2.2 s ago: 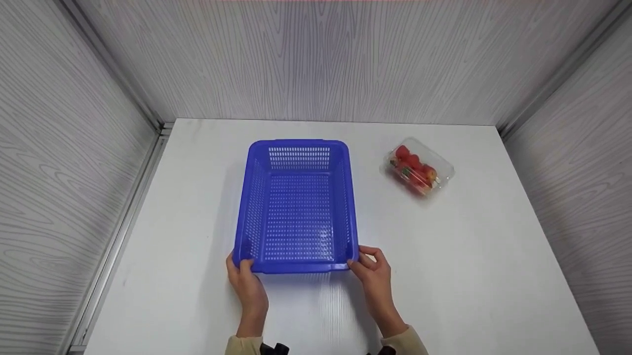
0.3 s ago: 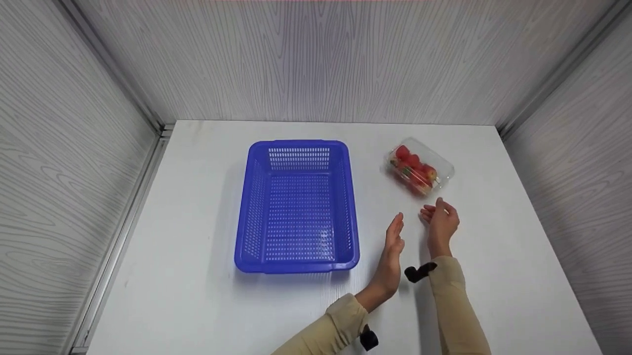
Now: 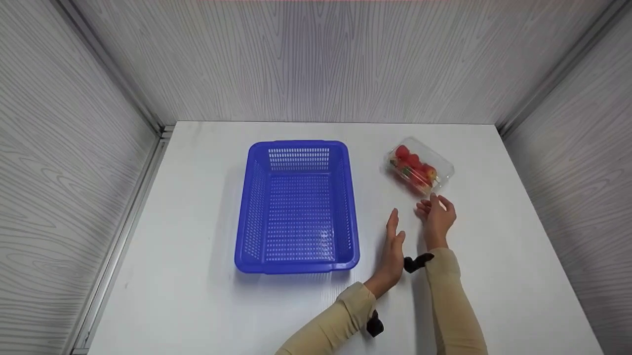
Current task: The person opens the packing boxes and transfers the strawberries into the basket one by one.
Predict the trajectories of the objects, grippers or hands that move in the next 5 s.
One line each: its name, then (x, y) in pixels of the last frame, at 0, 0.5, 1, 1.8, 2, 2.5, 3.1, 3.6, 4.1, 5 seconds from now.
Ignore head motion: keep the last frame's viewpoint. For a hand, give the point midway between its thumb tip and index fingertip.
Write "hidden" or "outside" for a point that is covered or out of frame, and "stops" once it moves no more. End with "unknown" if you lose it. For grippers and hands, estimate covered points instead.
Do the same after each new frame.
clear plastic clamshell box: (419, 168) (419, 167) (419, 169) (419, 187) (418, 194) (416, 204) (416, 208) stops
left hand: (395, 216) (388, 206) (385, 204) (381, 205) (380, 204) (381, 211) (383, 222) (390, 230) (388, 233) (386, 227)
right hand: (430, 191) (427, 186) (429, 190) (437, 208) (438, 212) (444, 221) (445, 222) (451, 221) (449, 221) (406, 217)

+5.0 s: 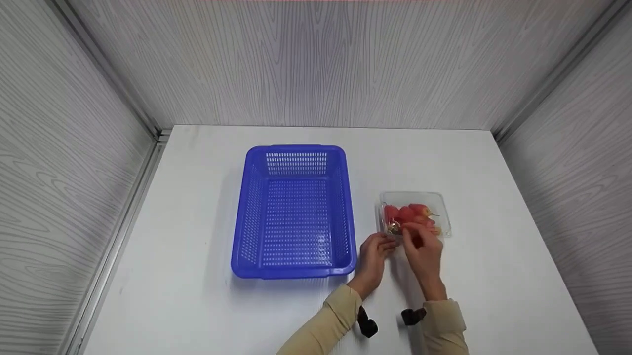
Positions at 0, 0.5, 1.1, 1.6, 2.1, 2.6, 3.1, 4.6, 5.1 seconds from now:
right hand: (403, 222) (384, 229) (384, 232) (383, 233) (385, 232) (386, 234) (388, 232) (445, 238) (446, 236)

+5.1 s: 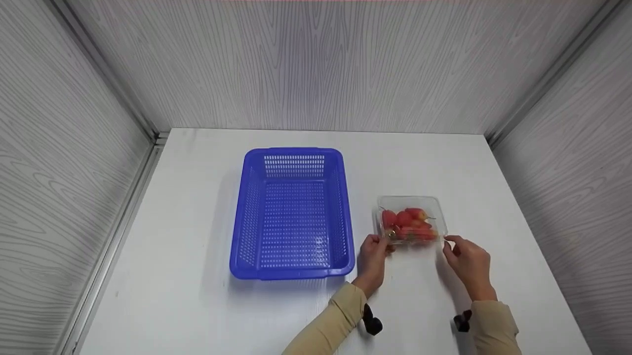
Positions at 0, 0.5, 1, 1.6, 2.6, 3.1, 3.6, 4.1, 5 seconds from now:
right hand: (442, 237) (441, 235) (442, 235) (441, 234) (438, 236) (429, 235) (395, 234) (400, 230) (410, 193)

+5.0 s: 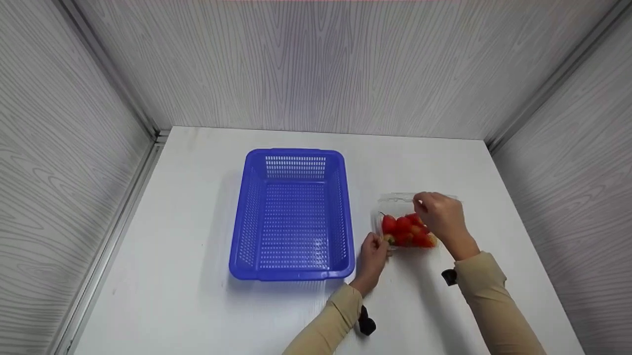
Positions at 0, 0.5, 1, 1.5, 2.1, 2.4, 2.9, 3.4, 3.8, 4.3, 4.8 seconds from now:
left hand: (380, 238) (381, 239) (382, 240) (383, 240) (383, 240) (384, 240) (383, 240) (384, 249) (391, 274) (317, 235) (245, 196)
right hand: (411, 196) (404, 165) (395, 158) (381, 166) (380, 169) (393, 159) (404, 156) (404, 162) (402, 172) (375, 197) (345, 214)

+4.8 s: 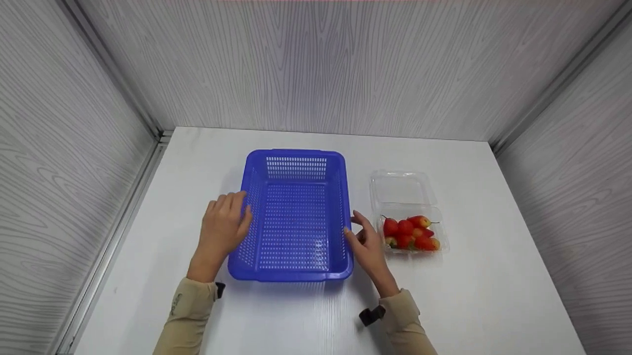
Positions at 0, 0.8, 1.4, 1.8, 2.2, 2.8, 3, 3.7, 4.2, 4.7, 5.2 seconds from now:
red strawberry: (405, 227) (405, 227) (405, 227) (405, 227) (403, 225) (400, 223) (400, 222) (396, 211) (383, 199) (367, 184) (338, 169)
right hand: (345, 216) (342, 219) (343, 218) (342, 218) (379, 209) (384, 218) (385, 215) (388, 207) (377, 195) (360, 180) (333, 166)

